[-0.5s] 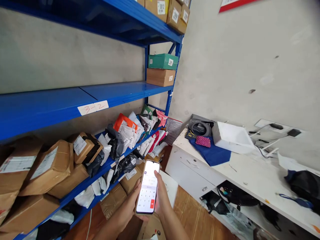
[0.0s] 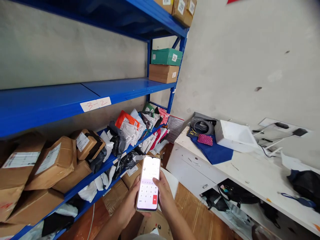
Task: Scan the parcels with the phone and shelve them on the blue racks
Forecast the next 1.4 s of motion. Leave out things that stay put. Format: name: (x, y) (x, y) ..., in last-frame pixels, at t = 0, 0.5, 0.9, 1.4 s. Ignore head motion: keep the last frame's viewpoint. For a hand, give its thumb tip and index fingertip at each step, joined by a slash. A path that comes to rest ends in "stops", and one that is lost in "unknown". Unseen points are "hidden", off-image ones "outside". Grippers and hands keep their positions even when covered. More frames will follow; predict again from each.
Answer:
smartphone: (149, 183) (149, 191) (151, 197) (147, 201)
left hand: (143, 178)/(144, 173) (142, 185)/(146, 178) (144, 196)/(144, 183) (140, 197)/(144, 186)

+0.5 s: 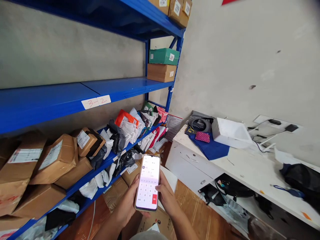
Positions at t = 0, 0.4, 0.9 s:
smartphone: (149, 183) (150, 188) (147, 192)
left hand: (142, 177)/(146, 172) (144, 187)/(144, 176) (139, 188)/(143, 179)
right hand: (156, 188)/(152, 166) (150, 183)/(152, 173) (152, 197)/(150, 176)

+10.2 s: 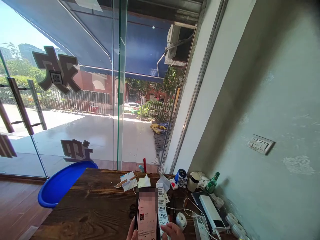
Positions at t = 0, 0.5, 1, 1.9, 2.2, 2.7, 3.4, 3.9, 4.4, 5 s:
smartphone: hidden hidden (147, 229) outside outside outside outside outside stops

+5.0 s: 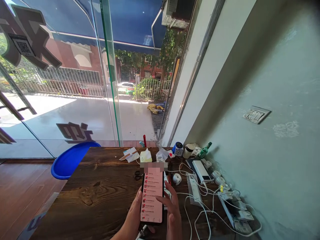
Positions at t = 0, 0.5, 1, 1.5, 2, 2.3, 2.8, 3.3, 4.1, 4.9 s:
smartphone: (153, 195) (154, 196) (155, 196) (155, 195) (155, 196) (155, 196) (154, 196) (153, 195) (155, 199) (156, 202)
left hand: (142, 190)/(148, 185) (144, 191)/(148, 186) (146, 192)/(150, 187) (145, 190)/(149, 184) (147, 190)/(148, 186) (147, 190)/(148, 187) (145, 190)/(148, 186) (145, 190)/(149, 188) (145, 194)/(146, 188) (147, 198)/(146, 191)
right hand: (174, 217)/(157, 201) (171, 217)/(162, 191) (169, 201)/(167, 175) (173, 212)/(167, 186) unknown

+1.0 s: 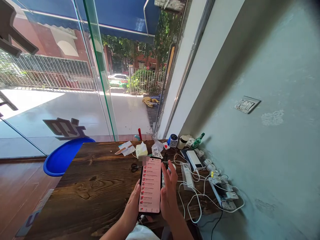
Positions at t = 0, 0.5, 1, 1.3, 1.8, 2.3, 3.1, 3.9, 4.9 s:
right hand: (163, 189)/(161, 165) (167, 199)/(161, 175) unknown

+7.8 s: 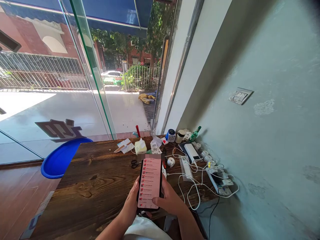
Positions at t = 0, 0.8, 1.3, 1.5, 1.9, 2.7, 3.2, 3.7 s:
right hand: (152, 200)/(150, 172) (151, 190)/(149, 172) (150, 195)/(149, 172) (150, 195)/(149, 173) (149, 193)/(150, 172) (147, 194)/(152, 172) (147, 191)/(152, 176) (157, 189)/(156, 175)

